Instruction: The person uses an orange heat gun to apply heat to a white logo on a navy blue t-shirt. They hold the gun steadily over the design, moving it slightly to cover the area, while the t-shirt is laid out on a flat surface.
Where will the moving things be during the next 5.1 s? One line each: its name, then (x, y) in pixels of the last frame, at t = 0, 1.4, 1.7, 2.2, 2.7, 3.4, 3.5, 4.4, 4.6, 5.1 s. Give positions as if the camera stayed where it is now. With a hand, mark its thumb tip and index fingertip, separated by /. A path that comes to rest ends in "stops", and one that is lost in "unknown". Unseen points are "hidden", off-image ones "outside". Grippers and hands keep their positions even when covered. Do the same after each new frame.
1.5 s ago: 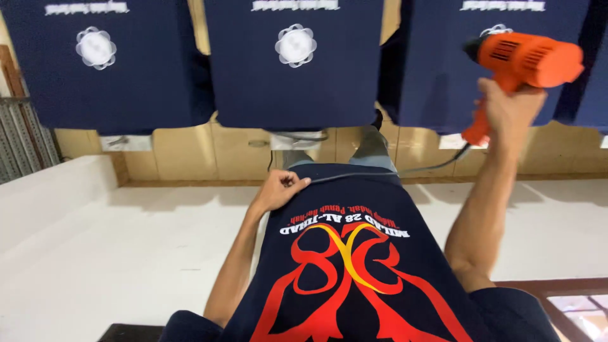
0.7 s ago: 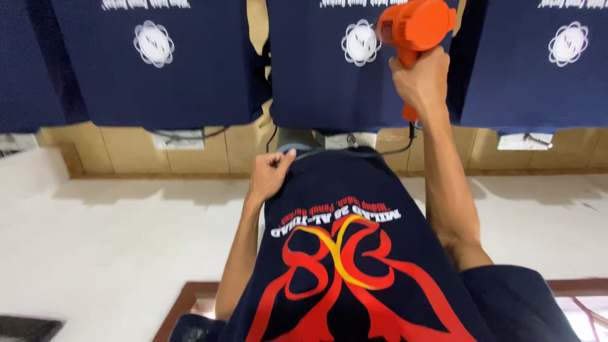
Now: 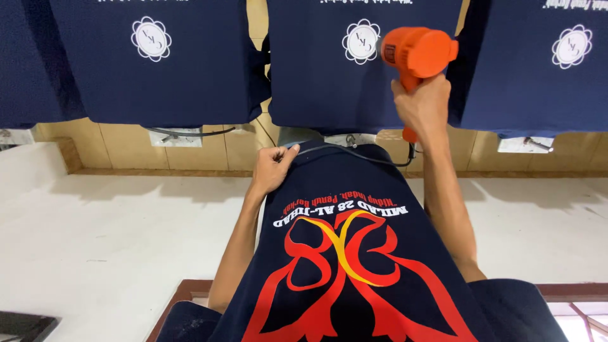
orange heat gun: (417, 57) (399, 29) (394, 33) (393, 54) (409, 68) (417, 30) (418, 39) (394, 46) (401, 33) outside
black power cord: (359, 156) (351, 145) (348, 139) (349, 148) (353, 150) (357, 147) (358, 146) (349, 143) (352, 139) (346, 126)
left hand: (297, 146)/(275, 164) (296, 141)/(274, 160) (296, 140)/(273, 158) (297, 141)/(287, 161) (298, 141)/(287, 162) (297, 141)/(275, 158) (298, 141)/(275, 158) (297, 141)/(283, 162) (297, 140)/(274, 158) (292, 138)/(271, 159)
right hand: (398, 81)/(409, 85) (383, 63)/(389, 62) (378, 62)/(387, 66) (379, 81)/(385, 84) (392, 92)/(400, 97) (394, 61)/(403, 63) (398, 66)/(407, 69) (379, 76)/(386, 74) (383, 62)/(392, 67) (364, 32)/(372, 30)

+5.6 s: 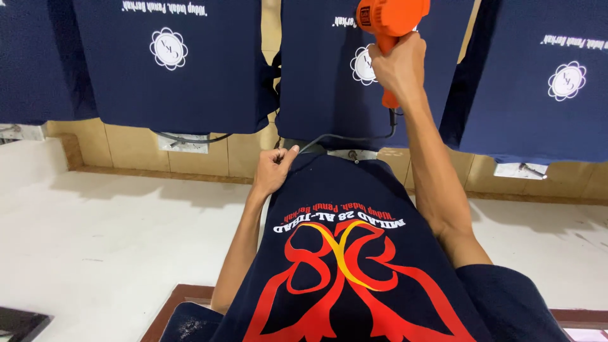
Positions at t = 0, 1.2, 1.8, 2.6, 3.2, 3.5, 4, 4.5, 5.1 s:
orange heat gun: (390, 18) (418, 23) (435, 28) (460, 30) (433, 26) (408, 22) (371, 13) (469, 91) (594, 81)
black power cord: (351, 139) (359, 145) (363, 148) (371, 151) (363, 149) (353, 144) (340, 144) (363, 179) (480, 178)
left hand: (297, 148)/(276, 168) (300, 147)/(278, 164) (301, 147)/(280, 164) (304, 147)/(281, 162) (301, 148)/(278, 165) (293, 151)/(272, 170) (281, 157)/(266, 180) (298, 174)/(283, 192) (427, 177)/(413, 195)
right hand: (378, 49)/(388, 53) (398, 52)/(411, 58) (411, 53)/(431, 41) (432, 59)/(441, 59) (409, 54)/(422, 51) (389, 54)/(398, 56) (359, 47)/(367, 48) (434, 104)/(442, 105) (558, 104)/(569, 107)

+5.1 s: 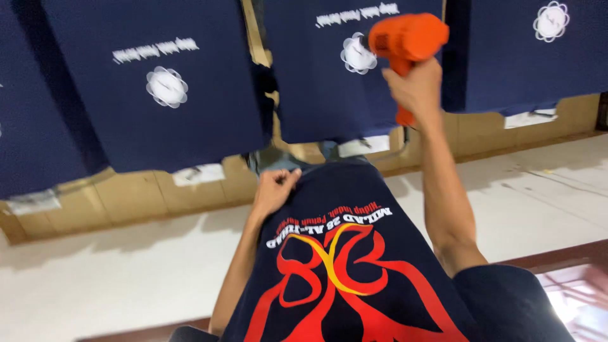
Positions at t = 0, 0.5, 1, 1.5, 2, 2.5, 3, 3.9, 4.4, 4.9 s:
orange heat gun: (407, 42) (401, 32) (401, 46) (404, 62) (386, 66) (382, 44) (386, 29) (390, 51) (392, 64) (411, 58)
black power cord: (347, 159) (370, 146) (369, 151) (366, 155) (361, 151) (364, 146) (364, 144) (365, 153) (363, 152) (369, 154)
left hand: (298, 170)/(290, 191) (312, 156)/(302, 180) (315, 156)/(300, 179) (313, 160)/(307, 181) (312, 160)/(306, 181) (314, 158)/(295, 180) (311, 155)/(293, 177) (313, 153)/(294, 175) (313, 155)/(305, 176) (314, 153)/(306, 175)
right hand: (388, 71)/(399, 71) (387, 63)/(399, 64) (387, 75)/(399, 75) (391, 90)/(399, 90) (379, 93)/(386, 83) (374, 73)/(387, 73) (375, 61)/(383, 57) (378, 80)/(389, 77) (385, 90)/(391, 84) (395, 86)/(406, 73)

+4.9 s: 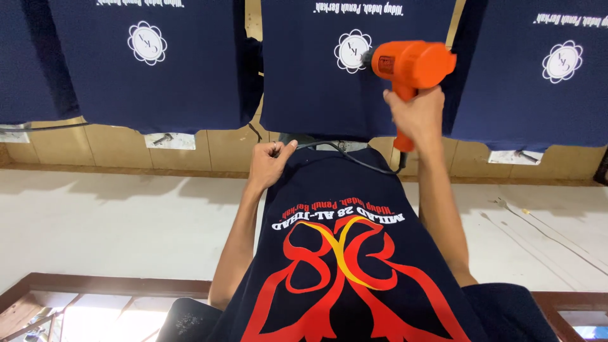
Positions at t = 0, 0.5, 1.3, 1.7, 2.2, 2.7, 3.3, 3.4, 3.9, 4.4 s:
orange heat gun: (411, 66) (408, 38) (359, 4) (360, 3) (385, 3) (395, 6) (419, 6) (422, 8) (434, 11) (445, 13)
black power cord: (348, 156) (349, 147) (337, 128) (339, 128) (345, 130) (349, 128) (354, 130) (357, 135) stops
left hand: (294, 143)/(281, 164) (291, 142)/(267, 160) (285, 141)/(263, 161) (285, 140)/(264, 159) (290, 139)/(268, 158) stops
right hand: (388, 91)/(404, 81) (387, 66)/(398, 63) (348, 30)/(362, 35) (347, 31)/(361, 36) (369, 35)/(383, 39) (377, 35)/(392, 41) (392, 34)/(410, 38) (394, 35)/(411, 30) (406, 38)/(418, 43) (414, 41)/(429, 48)

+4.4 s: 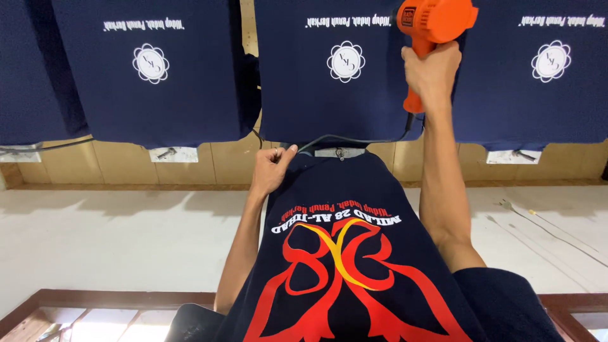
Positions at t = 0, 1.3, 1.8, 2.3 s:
orange heat gun: (434, 22) (360, 26) (387, 66) (529, 88)
black power cord: (358, 141) (299, 146) (340, 176) (385, 180)
left hand: (295, 147)/(272, 165) (275, 158)/(257, 181) (285, 178)/(271, 201) (315, 177)/(293, 193)
right hand: (407, 50)/(422, 55) (350, 61)/(359, 61) (367, 93)/(377, 95) (482, 103)/(496, 98)

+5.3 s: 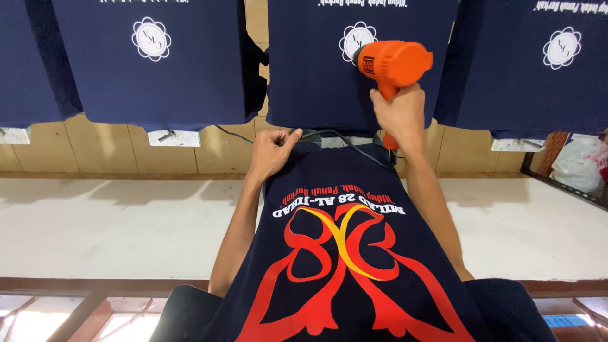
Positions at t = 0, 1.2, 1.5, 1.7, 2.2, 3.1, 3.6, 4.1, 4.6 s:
orange heat gun: (392, 65) (391, 31) (395, 23) (401, 23) (399, 55) (419, 22) outside outside outside
black power cord: (348, 143) (348, 131) (348, 134) (350, 134) (352, 141) (355, 132) (350, 114) (353, 117) (364, 119)
left hand: (299, 131)/(285, 153) (297, 127)/(270, 145) (297, 126)/(272, 144) (297, 126)/(273, 143) (302, 127)/(287, 149) (297, 125)/(272, 143) (295, 124)/(271, 143) (297, 123)/(274, 141) (305, 122)/(280, 139)
right hand: (379, 89)/(385, 89) (375, 59)/(385, 66) (378, 57)/(382, 54) (380, 53)/(387, 54) (382, 83)/(393, 76) (398, 50)/(411, 56) (364, 25)/(375, 27) (370, 19)/(383, 28) (392, 27)/(400, 27)

